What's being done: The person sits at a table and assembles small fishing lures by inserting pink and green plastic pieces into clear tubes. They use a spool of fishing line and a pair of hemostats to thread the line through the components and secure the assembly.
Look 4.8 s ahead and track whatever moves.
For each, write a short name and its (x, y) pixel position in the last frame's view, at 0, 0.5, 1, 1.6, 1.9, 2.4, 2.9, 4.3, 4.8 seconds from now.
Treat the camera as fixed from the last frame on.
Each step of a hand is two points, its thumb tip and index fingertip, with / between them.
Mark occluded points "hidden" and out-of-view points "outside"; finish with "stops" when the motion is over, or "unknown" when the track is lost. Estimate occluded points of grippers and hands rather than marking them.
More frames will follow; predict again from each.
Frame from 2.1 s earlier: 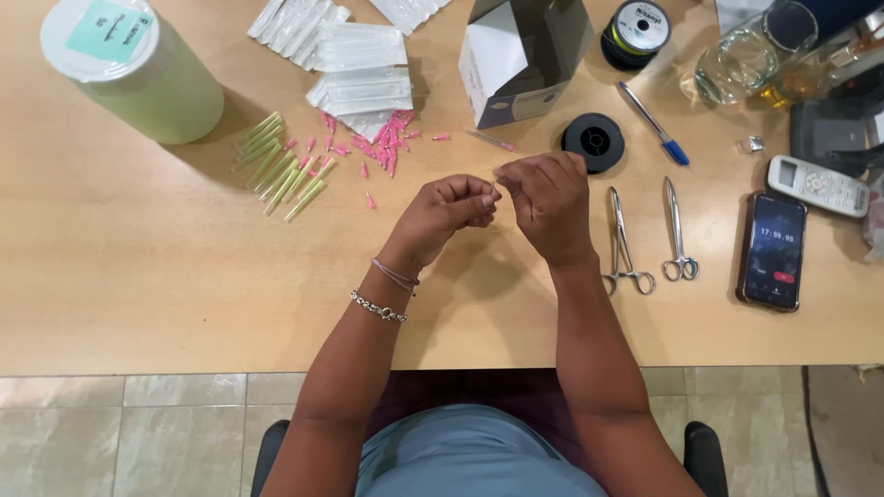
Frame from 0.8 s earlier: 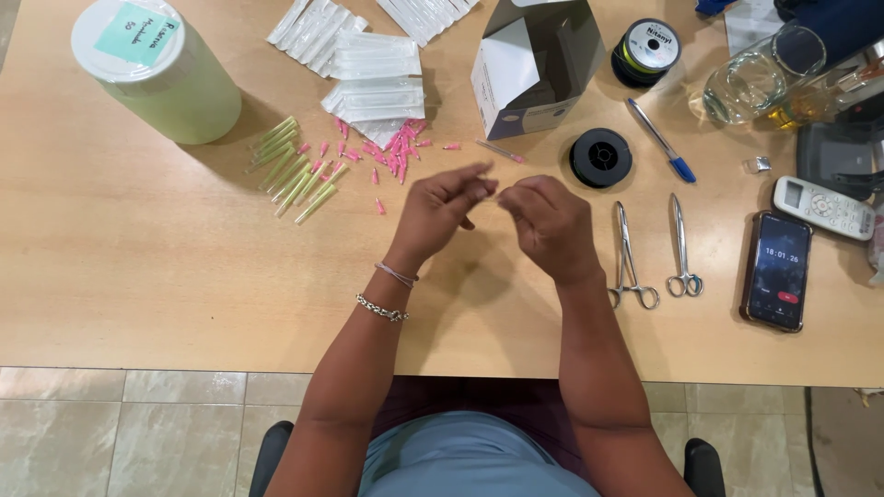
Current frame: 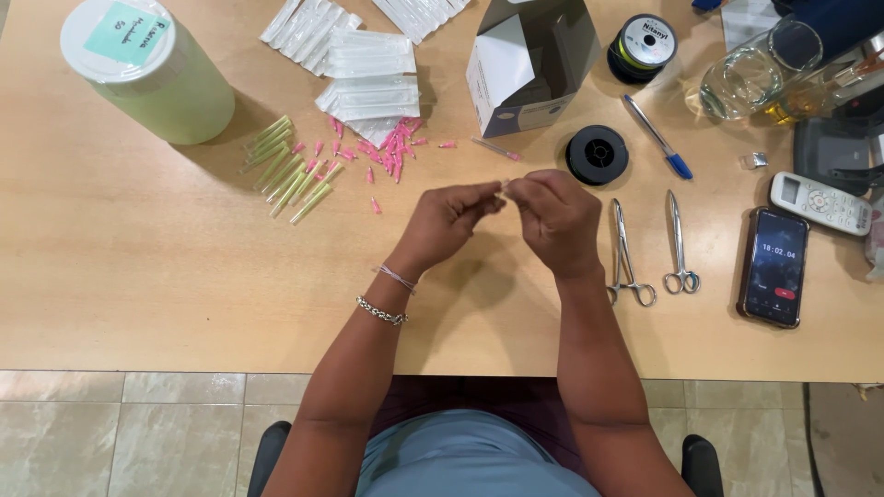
needle wound with green line: (503, 195) (465, 168) (503, 212) (495, 189) (499, 191) (485, 194) (476, 220) (497, 192) (480, 200)
left hand: (490, 208)/(502, 184) (472, 181)/(471, 148) (499, 227)/(512, 198) (483, 194)/(492, 186) (476, 196)/(496, 182) (480, 206)/(484, 189) (474, 230)/(476, 193) (482, 196)/(483, 194) (477, 199)/(480, 201)
right hand: (512, 183)/(508, 191) (486, 203)/(485, 210) (523, 174)/(523, 177) (499, 194)/(502, 199) (504, 194)/(503, 199) (503, 192)/(494, 196) (479, 221)/(482, 219) (498, 202)/(506, 165) (484, 206)/(473, 184)

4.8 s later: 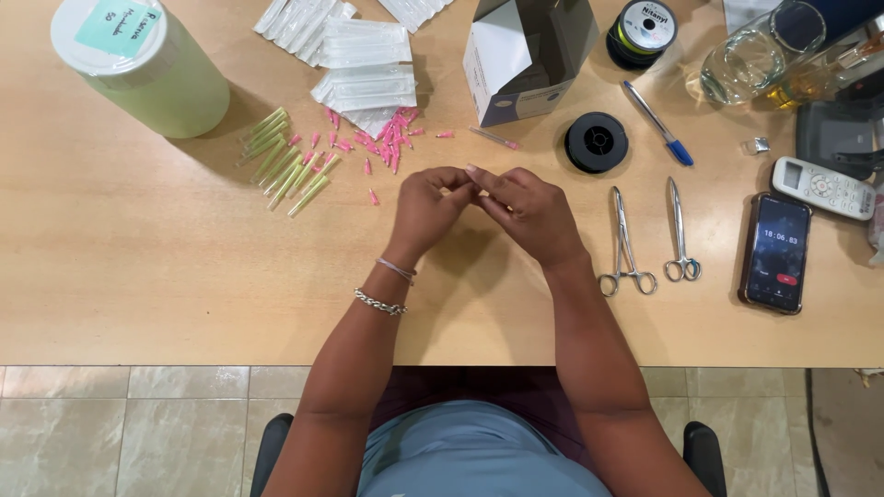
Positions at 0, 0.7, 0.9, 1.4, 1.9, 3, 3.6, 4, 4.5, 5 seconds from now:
needle wound with green line: (478, 191) (480, 187) (485, 182) (501, 177) (495, 180) (493, 185) (493, 184) (495, 184) (506, 176) (501, 176)
left hand: (476, 190)/(478, 191) (482, 188)/(479, 184) (480, 176)/(485, 178) (476, 184)/(475, 178) (485, 185)/(495, 181) (486, 186)/(487, 181) (485, 183)/(486, 182) (485, 183)/(490, 188) (485, 180)/(497, 184) (492, 185)/(491, 178)
right hand: (483, 196)/(471, 174) (487, 181)/(483, 182) (490, 178)/(488, 179) (512, 171)/(510, 171) (504, 173)/(503, 176) (498, 178)/(499, 178) (497, 183)/(500, 175) (494, 187)/(499, 170) (502, 186)/(506, 158) (499, 192)/(503, 169)

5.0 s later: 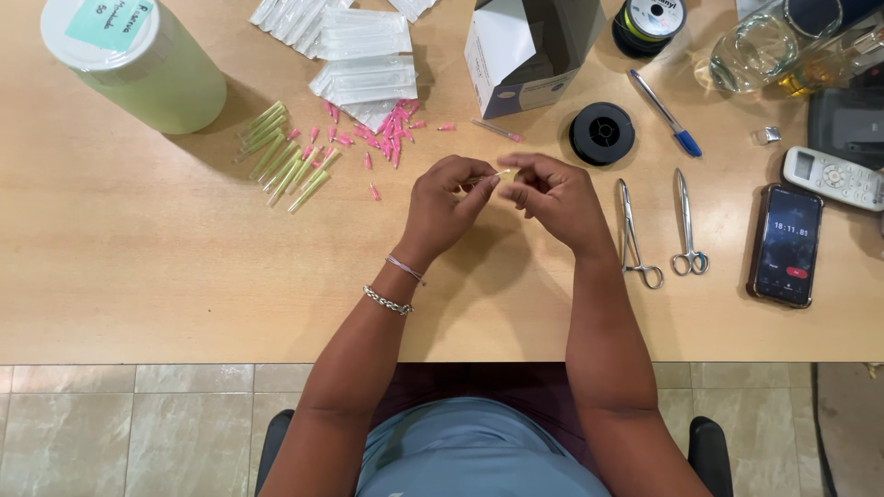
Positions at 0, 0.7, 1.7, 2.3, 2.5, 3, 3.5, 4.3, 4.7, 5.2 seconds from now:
needle wound with green line: (504, 171) (497, 191) stops
left hand: (495, 180)/(493, 173) (493, 196)/(496, 196) (493, 205)/(495, 200) (489, 201)/(495, 196) (489, 196)/(493, 190) (491, 199)/(494, 194) (492, 197)/(497, 189) (488, 202)/(490, 199) (496, 202)/(498, 200) (491, 199)/(500, 178)
right hand: (501, 188)/(506, 164) (495, 201)/(493, 183) (494, 202)/(493, 194) (493, 199)/(492, 188) (491, 206)/(496, 183) (496, 193)/(498, 187) (503, 195)/(505, 184) (493, 198)/(494, 192) (498, 195)/(497, 192) (503, 191)/(502, 190)

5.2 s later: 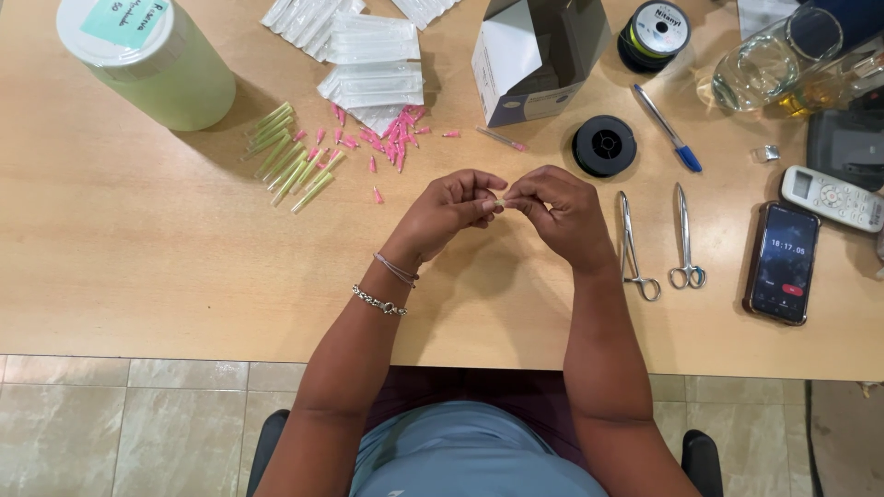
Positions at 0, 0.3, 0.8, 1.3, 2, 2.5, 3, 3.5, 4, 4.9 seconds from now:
black spool of green fishing line: (604, 145) (604, 145) (604, 145) (604, 145) (604, 145) (604, 145) (604, 145) (604, 145) (604, 145) (545, 207)
needle with pink hub: (511, 142) (511, 142) (511, 142) (511, 142) (511, 142) (511, 142) (506, 171) (551, 164) (504, 197) (504, 197)
clear plastic needle cap: (495, 135) (495, 135) (495, 135) (495, 135) (495, 135) (495, 135) (471, 140) (448, 145) (469, 181) (449, 183)
needle wound with green line: (500, 202) (502, 188) (499, 183) (491, 177) hidden hidden hidden hidden hidden hidden
left hand: (494, 204)/(503, 183) (493, 191)/(496, 168) (491, 185)/(492, 166) (487, 178)/(487, 153) (295, 139)/(292, 134) (469, 160)/(464, 161) (497, 182)/(495, 155) (429, 149)/(432, 153) (450, 175)/(460, 165) (508, 222)/(508, 173)
right hand: (506, 196)/(506, 196) (508, 182)/(514, 180) (507, 179)/(511, 180) (501, 177)/(500, 174) (547, 159)/(545, 154) (553, 160)/(556, 152) (515, 172)/(509, 169) (565, 166)/(563, 151) (547, 170)/(572, 143) (517, 262)/(606, 166)

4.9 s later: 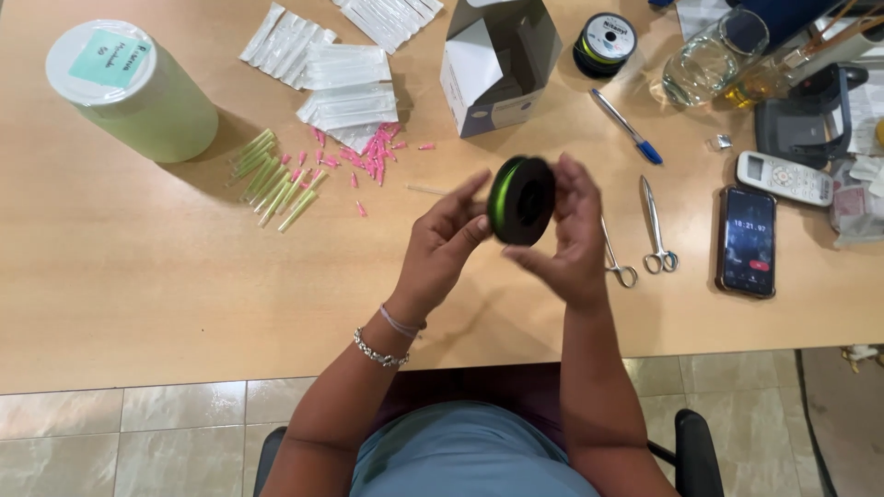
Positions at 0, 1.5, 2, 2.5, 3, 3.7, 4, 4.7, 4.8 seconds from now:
black spool of green fishing line: (521, 202) (574, 273) (612, 288) (616, 257) (567, 242) (574, 148) stops
left hand: (488, 218)/(484, 174) outside/(8, 159) unknown
right hand: (500, 256)/(572, 159) (570, 306)/(590, 254) (577, 301)/(600, 280) (577, 265)/(609, 260) (540, 251)/(577, 234) (570, 156)/(609, 149) (587, 166)/(624, 163) (656, 269)/(664, 257) (659, 269)/(667, 258)

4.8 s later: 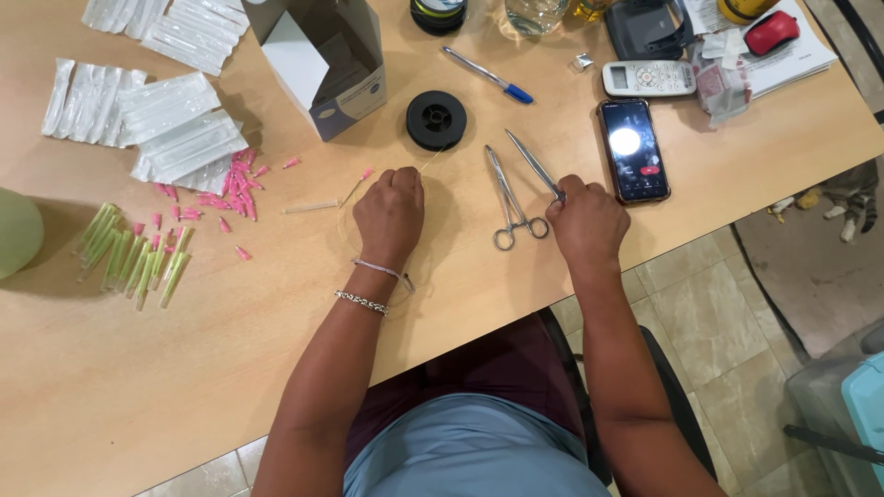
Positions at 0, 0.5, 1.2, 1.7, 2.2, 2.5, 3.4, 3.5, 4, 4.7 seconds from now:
steel scissors: (544, 175) (521, 170) (454, 195) (531, 177) (543, 176) stops
needle with pink hub: (358, 185) (358, 185) (358, 185) (358, 185) (358, 185) (358, 185) (334, 178) (331, 177) (314, 173) (315, 177)
left hand: (415, 179)/(411, 180) (413, 177)/(407, 179) (414, 175)/(408, 174) (400, 165)/(398, 160) (332, 197)/(332, 189) (355, 205)/(348, 196) (364, 176)/(359, 173) (359, 174)/(358, 173) (317, 175)/(303, 161) (321, 181)/(319, 165)
right hand: (559, 206)/(563, 192) (507, 219)/(511, 202) (453, 203)/(470, 230) (524, 228)/(540, 197) (549, 219)/(572, 206) (519, 188)/(524, 163) (424, 133)/(427, 132) (420, 137)/(424, 134) (407, 151)/(412, 149) (366, 186)/(366, 180)

